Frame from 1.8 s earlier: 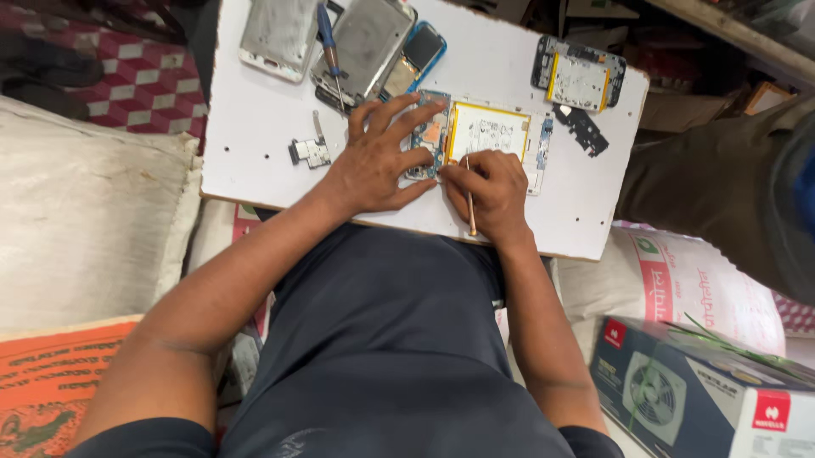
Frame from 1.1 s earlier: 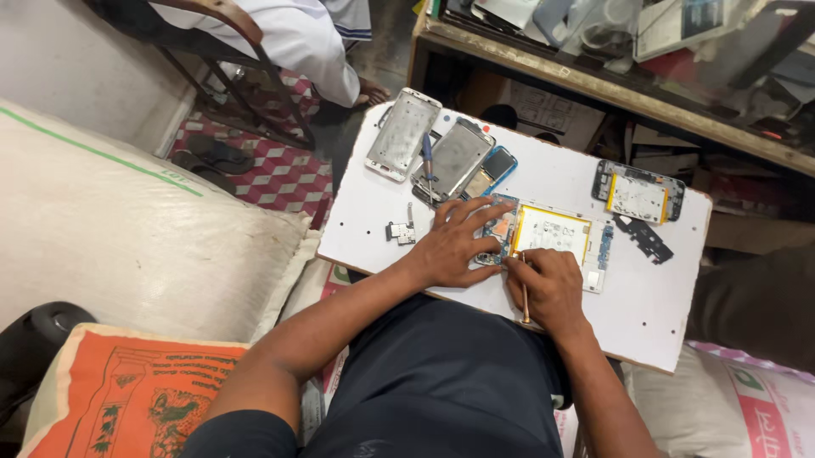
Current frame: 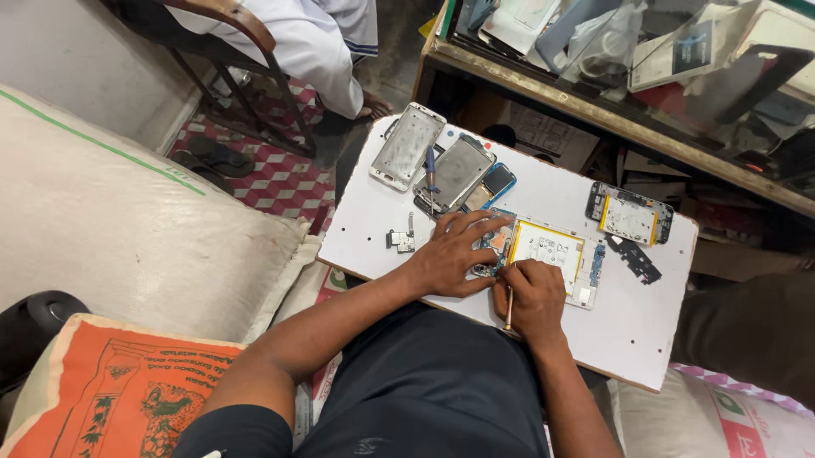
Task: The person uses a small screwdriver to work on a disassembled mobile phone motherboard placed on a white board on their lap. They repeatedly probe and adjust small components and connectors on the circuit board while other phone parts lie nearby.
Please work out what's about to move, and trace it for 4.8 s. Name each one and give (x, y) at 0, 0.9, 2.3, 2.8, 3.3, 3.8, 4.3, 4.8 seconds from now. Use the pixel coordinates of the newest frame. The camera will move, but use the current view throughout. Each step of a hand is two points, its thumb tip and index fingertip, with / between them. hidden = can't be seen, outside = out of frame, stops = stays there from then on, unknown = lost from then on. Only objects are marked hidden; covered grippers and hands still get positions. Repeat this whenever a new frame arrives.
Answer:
left hand: (490, 281)/(489, 263) (493, 282)/(487, 265) (488, 278)/(483, 265) (477, 232)/(482, 195) (342, 178)/(449, 156) (420, 211)/(469, 187) (487, 272)/(491, 263) (484, 273)/(493, 266)

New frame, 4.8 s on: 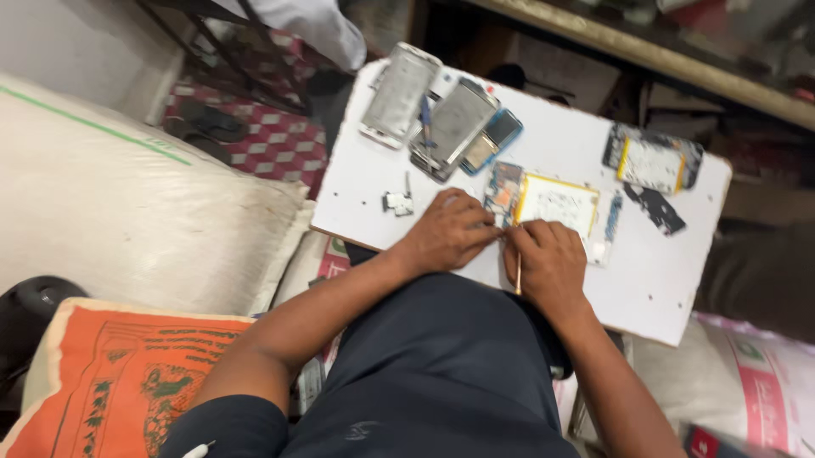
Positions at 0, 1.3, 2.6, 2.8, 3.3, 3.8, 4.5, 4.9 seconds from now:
small copper precision screwdriver: (518, 266) (551, 279) (533, 277) (524, 269) (527, 270) (527, 270) (519, 273) (517, 266)
left hand: (487, 240)/(497, 232) (498, 265)/(504, 248) (484, 274)/(499, 239) (485, 271)/(493, 235) (486, 239)/(479, 232) (484, 232)/(480, 236) (483, 224)/(495, 202) (484, 229)/(498, 200)
right hand: (509, 242)/(509, 230) (524, 249)/(528, 238) (517, 251)/(520, 243) (510, 250)/(511, 240) (510, 245)/(514, 238) (510, 247)/(513, 239) (511, 249)/(509, 237) (511, 250)/(506, 237)

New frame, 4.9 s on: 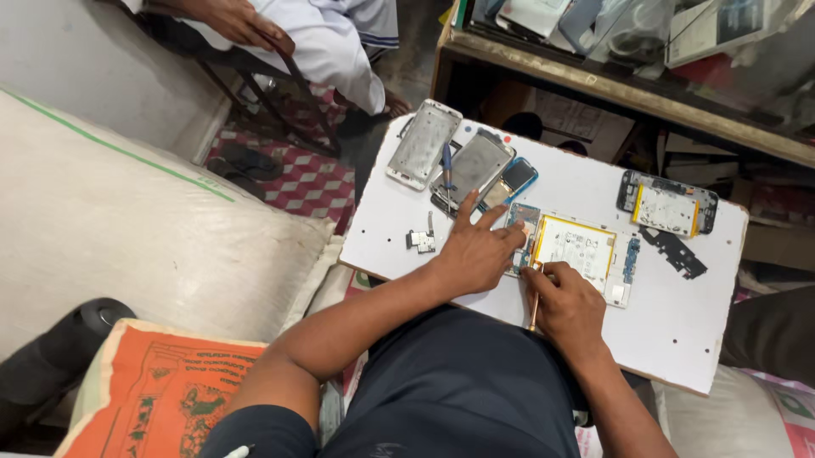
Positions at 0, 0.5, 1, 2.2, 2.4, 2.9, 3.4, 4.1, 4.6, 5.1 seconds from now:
small copper precision screwdriver: (536, 302) (537, 302) (543, 307) (550, 300) (553, 300) (549, 301) (539, 310) stops
left hand: (503, 266)/(517, 239) (505, 269)/(522, 241) (499, 277)/(517, 241) (499, 277)/(509, 243) (500, 278)/(508, 245) (501, 278)/(508, 245) (502, 277)/(508, 244) (498, 276)/(509, 243) (499, 278)/(510, 244) (505, 268)/(510, 254)

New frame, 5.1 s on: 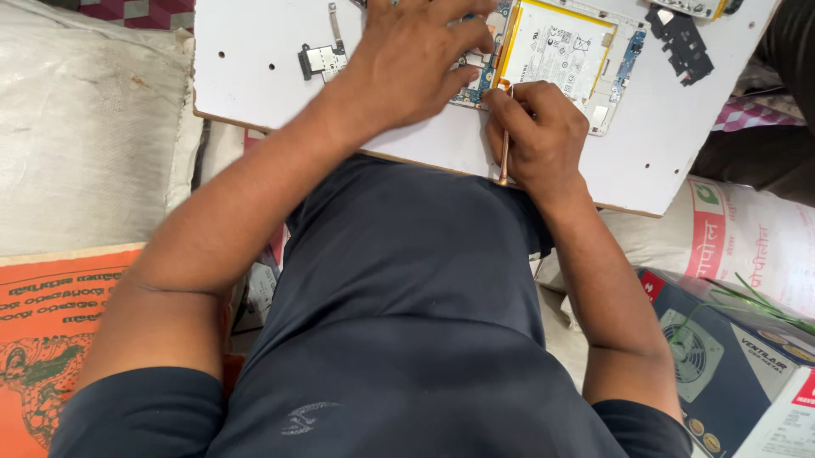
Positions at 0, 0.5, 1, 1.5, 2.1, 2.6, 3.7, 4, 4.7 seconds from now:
small copper precision screwdriver: (506, 142) (523, 136) (524, 134) (527, 133) (534, 117) (537, 116) (540, 155) (535, 147) (524, 136)
left hand: (468, 77)/(477, 51) (474, 98)/(466, 94) (471, 94)/(469, 91) (474, 98)/(479, 87) (474, 98)/(478, 87) (471, 101)/(473, 91) (488, 84)/(480, 81) stops
right hand: (496, 111)/(489, 94) (505, 98)/(505, 86) (502, 100)/(503, 90) (502, 91)/(509, 88) (506, 83)/(512, 80) (506, 86)/(510, 79) (507, 116)/(519, 110) (518, 119)/(522, 105) (511, 120)/(510, 113)

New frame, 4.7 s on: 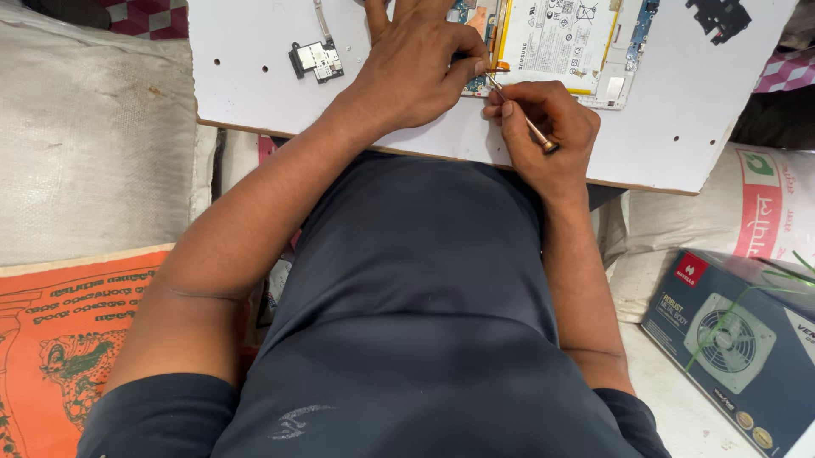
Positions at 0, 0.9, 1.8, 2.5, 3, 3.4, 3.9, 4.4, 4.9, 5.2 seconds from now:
small copper precision screwdriver: (523, 116) (523, 114) (518, 111) (547, 95) (528, 89) (518, 91) (514, 95) (517, 91) (514, 92) (507, 92)
left hand: (482, 64)/(474, 65) (483, 64)/(477, 66) (476, 66)/(475, 68) (471, 78)/(473, 75) (463, 65)/(472, 53) (464, 70)/(474, 49) (464, 68)/(472, 50) (458, 66)/(469, 46) stops
right hand: (509, 99)/(507, 92) (510, 98)/(509, 93) (506, 95)/(504, 92) (523, 88)/(528, 70) (509, 88)/(503, 73) (502, 93)/(494, 77) (508, 98)/(490, 81) (511, 94)/(495, 84) (509, 94)/(490, 79) (509, 101)/(489, 82)

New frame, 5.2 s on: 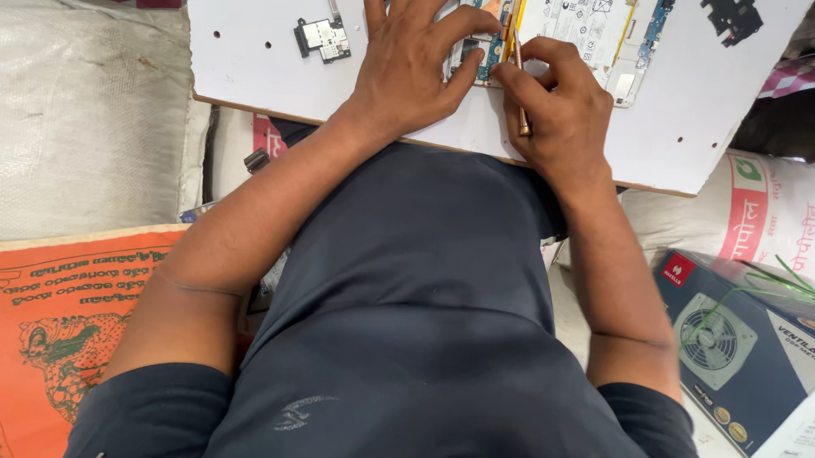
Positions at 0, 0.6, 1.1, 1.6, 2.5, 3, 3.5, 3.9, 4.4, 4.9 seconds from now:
small copper precision screwdriver: (520, 84) (515, 91) (528, 88) (521, 87) (541, 82) (527, 87) (554, 79) (552, 82) (573, 74) (589, 68)
left hand: (472, 51)/(487, 32) (473, 55)/(485, 30) (470, 53)/(479, 37) (470, 51)/(478, 39) (454, 76)/(467, 72) (447, 74)/(470, 62) (457, 76)/(464, 75) (459, 72)/(462, 74) (457, 75)/(469, 72) (448, 80)/(470, 76)
right hand: (520, 93)/(502, 72) (511, 91)/(498, 71) (516, 84)/(506, 67) (515, 90)/(500, 68) (529, 82)/(516, 67) (522, 95)/(506, 74) (541, 76)/(531, 62) (539, 82)/(528, 66) (552, 73)/(546, 55) (537, 85)/(562, 58)

